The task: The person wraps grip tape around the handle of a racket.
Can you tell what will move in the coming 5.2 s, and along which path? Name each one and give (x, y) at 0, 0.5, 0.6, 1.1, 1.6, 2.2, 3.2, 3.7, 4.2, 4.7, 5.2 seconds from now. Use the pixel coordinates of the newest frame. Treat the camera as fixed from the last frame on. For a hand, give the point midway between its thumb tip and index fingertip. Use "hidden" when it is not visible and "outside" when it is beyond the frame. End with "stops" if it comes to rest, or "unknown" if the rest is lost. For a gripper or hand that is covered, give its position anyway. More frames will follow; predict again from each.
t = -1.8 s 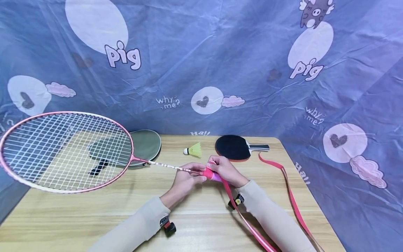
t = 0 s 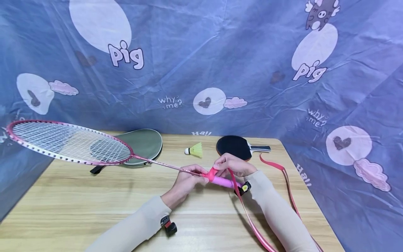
pink and white badminton racket: (133, 156) (131, 163) (131, 162) (134, 151) (133, 149) (132, 148) (129, 145) (131, 143) (132, 145) (131, 146) (128, 140)

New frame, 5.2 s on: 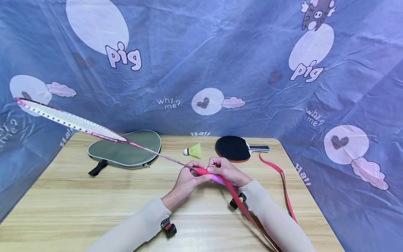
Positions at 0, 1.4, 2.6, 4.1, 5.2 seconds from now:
pink and white badminton racket: (127, 141) (129, 147) (127, 150) (127, 143) (125, 142)
red grip tape strip: (244, 209) (249, 210) (252, 209) (248, 210) (253, 206)

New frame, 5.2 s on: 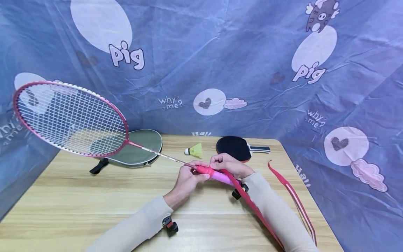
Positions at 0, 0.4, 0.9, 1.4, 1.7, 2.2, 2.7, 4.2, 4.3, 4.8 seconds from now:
pink and white badminton racket: (127, 141) (129, 139) (134, 130) (133, 134) (132, 134) (131, 132) (131, 131) (128, 133) stops
red grip tape strip: (253, 206) (252, 208) (246, 209) (248, 208) (249, 206) (248, 206) (243, 209) (245, 207) (245, 208) (240, 208)

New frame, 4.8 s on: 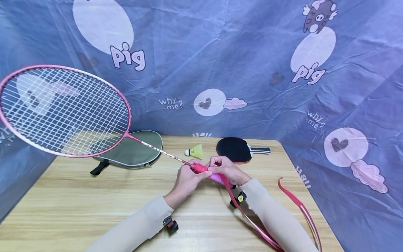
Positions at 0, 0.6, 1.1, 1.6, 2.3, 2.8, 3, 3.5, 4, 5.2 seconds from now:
pink and white badminton racket: (127, 134) (127, 134) (122, 141) (125, 134) (124, 134) (119, 140) (121, 138) (125, 128) (122, 134) (123, 127)
red grip tape strip: (241, 209) (245, 207) (247, 208) (244, 208) (246, 207) (249, 206) (249, 206) (244, 205) (249, 203) (241, 207)

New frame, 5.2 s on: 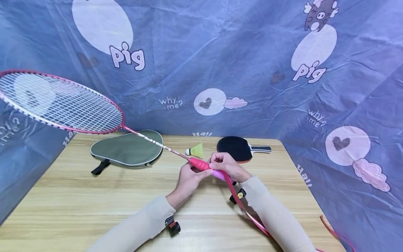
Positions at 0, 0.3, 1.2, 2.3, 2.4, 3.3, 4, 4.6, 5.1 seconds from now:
pink and white badminton racket: (123, 126) (120, 132) (115, 138) (116, 138) (116, 137) (118, 137) (118, 129) (120, 125) (113, 134)
red grip tape strip: (241, 206) (245, 204) (237, 206) (237, 205) (238, 205) (242, 205) (232, 206) (239, 203) (239, 205)

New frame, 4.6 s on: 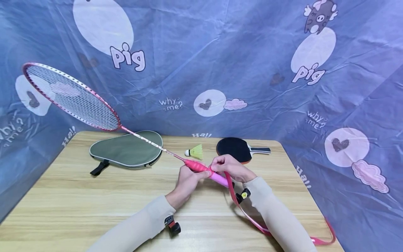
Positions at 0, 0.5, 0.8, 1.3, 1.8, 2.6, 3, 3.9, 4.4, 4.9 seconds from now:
pink and white badminton racket: (120, 125) (113, 134) (112, 136) (113, 133) (114, 128) (113, 131) (120, 120) (115, 125) (111, 129) (116, 120)
red grip tape strip: (238, 204) (238, 206) (239, 206) (234, 206) (232, 207) (246, 206) (238, 205) (236, 202) (234, 203) (228, 203)

